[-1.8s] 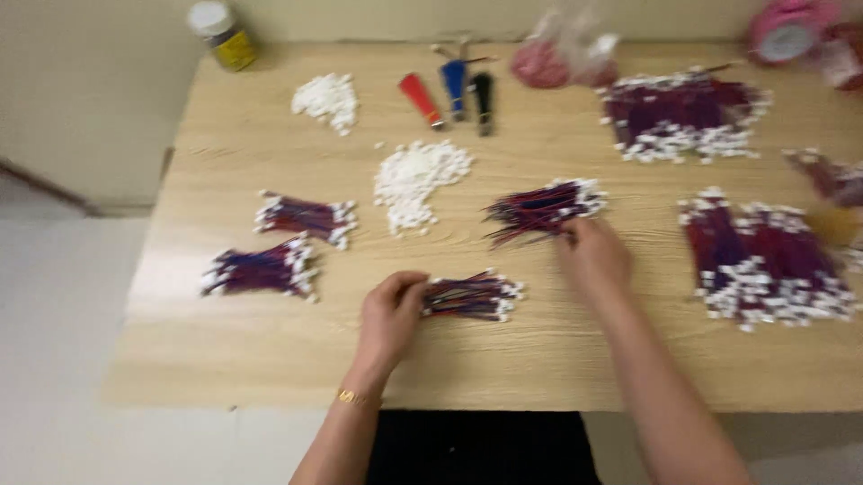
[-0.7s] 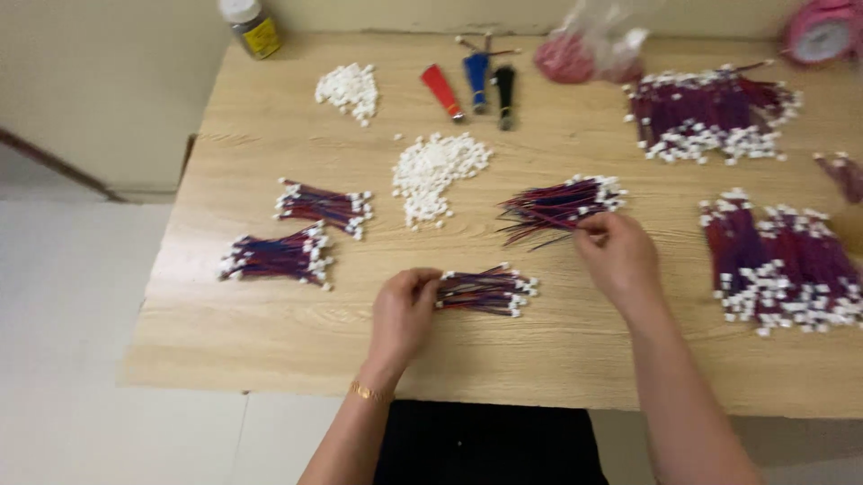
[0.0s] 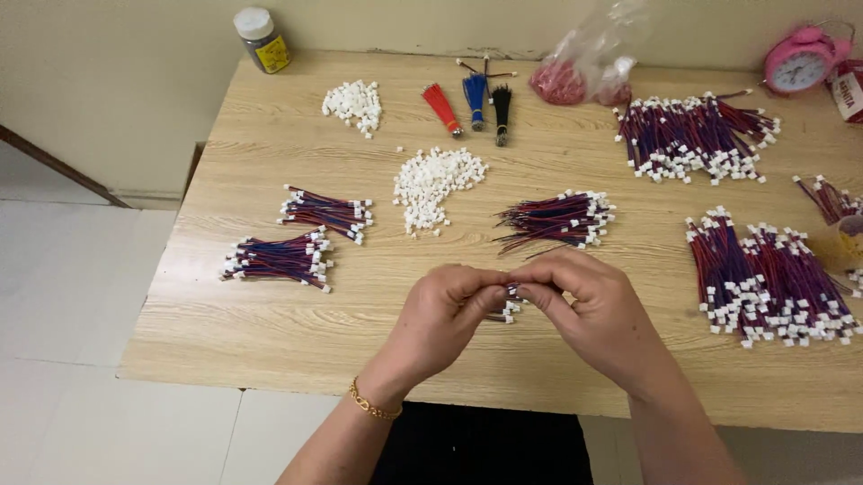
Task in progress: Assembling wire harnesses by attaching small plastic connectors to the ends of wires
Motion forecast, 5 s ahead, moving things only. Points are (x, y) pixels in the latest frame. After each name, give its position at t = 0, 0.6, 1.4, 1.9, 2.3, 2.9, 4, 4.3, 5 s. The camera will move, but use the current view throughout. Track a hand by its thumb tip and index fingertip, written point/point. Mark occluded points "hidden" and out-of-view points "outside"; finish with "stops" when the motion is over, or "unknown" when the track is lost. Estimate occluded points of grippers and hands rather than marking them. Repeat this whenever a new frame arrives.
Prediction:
red, blue and black wire harness: (510, 286) (502, 287) (509, 289) (517, 276) (511, 270) (485, 284) (485, 276) (480, 281) (484, 274)
left hand: (507, 292)/(519, 284) (501, 297)/(512, 292) (467, 305)/(472, 312) (462, 291)/(461, 305) (459, 281)/(459, 296) (476, 289)/(477, 296) (466, 278)/(470, 282) stops
right hand: (520, 283)/(506, 278) (512, 282)/(500, 277) (551, 278)/(546, 271) (573, 263)/(567, 256) (563, 262)/(559, 257) (490, 290)/(487, 297) (495, 277)/(491, 281) stops

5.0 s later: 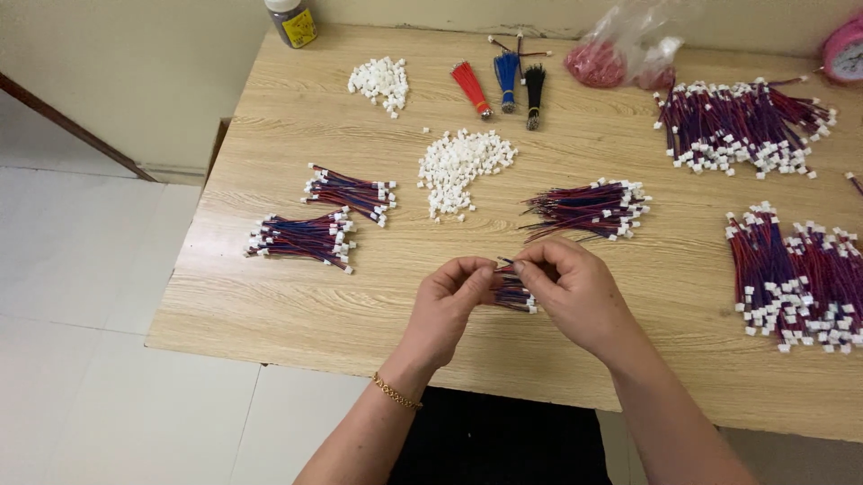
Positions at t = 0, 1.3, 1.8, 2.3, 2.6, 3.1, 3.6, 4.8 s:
left hand: (489, 271)/(494, 267) (484, 265)/(491, 270) (480, 265)/(488, 269) (467, 223)/(461, 214) (464, 216)/(459, 215) (464, 247)/(472, 231) (476, 266)/(488, 259) (489, 273)/(496, 262)
right hand: (518, 269)/(514, 266) (507, 279)/(501, 278) (506, 275)/(503, 275) (518, 252)/(517, 257) (516, 252)/(513, 254) (514, 270)/(512, 276) (516, 284)/(511, 288) (512, 282)/(515, 290)

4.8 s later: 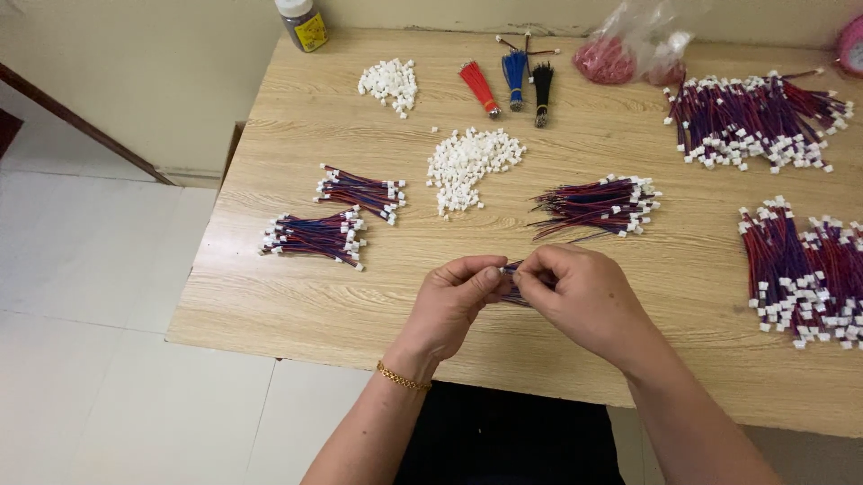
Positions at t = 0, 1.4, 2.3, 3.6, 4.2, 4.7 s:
red, blue and black wire harness: hidden (593, 239) (533, 261) (508, 264) (502, 264) (500, 264)
small white plastic connector: (503, 271) (489, 260) stops
left hand: (498, 270)/(505, 259) (472, 268)/(471, 256) (526, 270)/(536, 267) (493, 268)/(497, 263) stops
right hand: (520, 279)/(523, 286) (606, 220)/(611, 208) (543, 262)/(540, 250) (523, 268)/(517, 272) (512, 269)/(502, 266) (508, 270)/(506, 270)

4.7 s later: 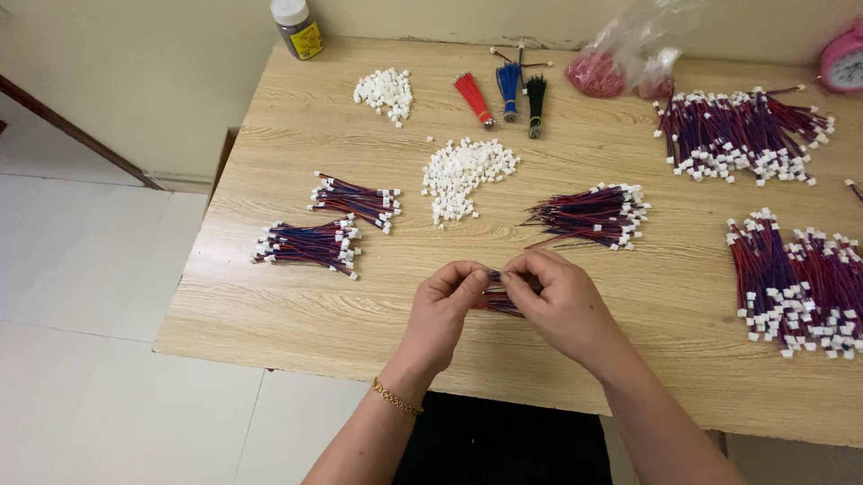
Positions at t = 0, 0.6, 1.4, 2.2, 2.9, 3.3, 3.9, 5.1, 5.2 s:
right hand: (504, 280)/(502, 279) (509, 280)/(507, 282) (513, 286)/(509, 288) (510, 286)/(508, 284) (514, 288)/(508, 288) (513, 290)/(508, 290) (512, 293)/(507, 292) (492, 283)/(485, 285) (494, 286)/(489, 291)

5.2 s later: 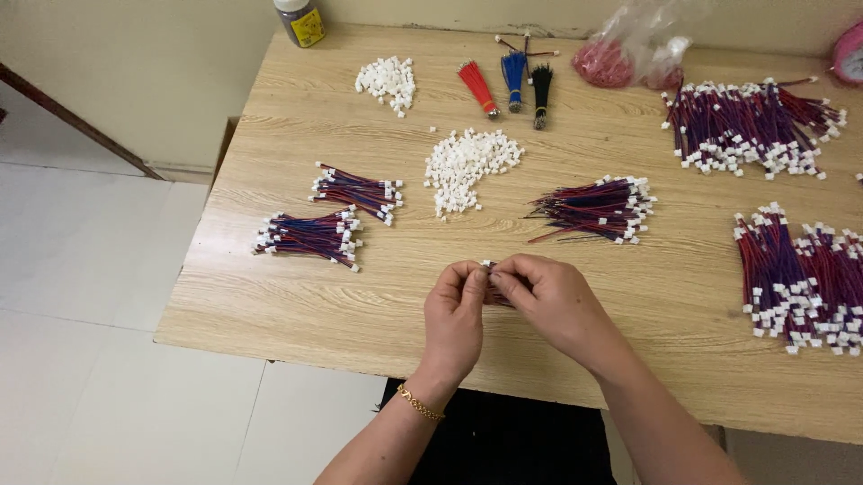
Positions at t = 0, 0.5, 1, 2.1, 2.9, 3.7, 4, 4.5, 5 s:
red, blue and black wire harness: (491, 272) (497, 267) (499, 271) (507, 265) (503, 280) stops
left hand: (478, 270)/(486, 275) (472, 271)/(476, 261) (483, 280)/(489, 266) (463, 247)/(466, 245) (483, 281)/(484, 270) (486, 285)/(490, 272) stops
right hand: (496, 279)/(491, 284) (508, 275)/(501, 277) (509, 278)/(502, 282) (518, 267)/(509, 270) (509, 286)/(510, 297) (511, 289)/(513, 299) (512, 286)/(512, 296) (509, 287)/(509, 296) (508, 285)/(505, 292)

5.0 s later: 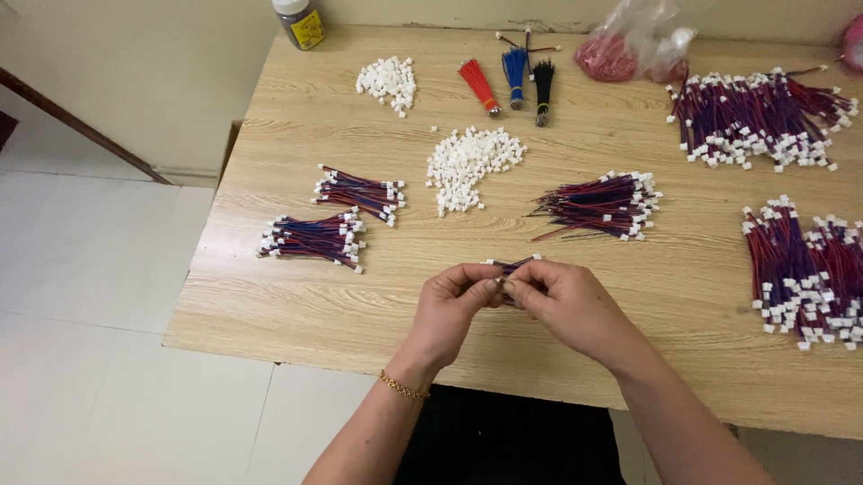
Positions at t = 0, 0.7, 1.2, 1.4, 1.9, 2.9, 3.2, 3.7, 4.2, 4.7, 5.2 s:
red, blue and black wire harness: hidden hidden hidden (568, 229) (568, 217) (531, 265) (539, 260) (518, 265) (516, 261) (511, 263) (503, 264)
left hand: (495, 283)/(499, 272) (478, 276)/(481, 267) (466, 277)/(468, 260) (468, 279)/(469, 265) (468, 280)/(469, 264) (525, 269)/(532, 266) (488, 271)/(493, 270) (501, 270)/(503, 273) (487, 255)/(488, 241) (500, 262)/(502, 263) (489, 260)/(493, 262)
right hand: (511, 285)/(508, 293) (538, 252)/(542, 252) (603, 220)/(603, 212) (596, 217)/(607, 211) (593, 215)/(596, 210) (549, 269)/(549, 262) (585, 254)/(585, 249) (529, 266)/(524, 250) (529, 265)/(523, 262) (527, 267)/(518, 268) (512, 269)/(504, 267)

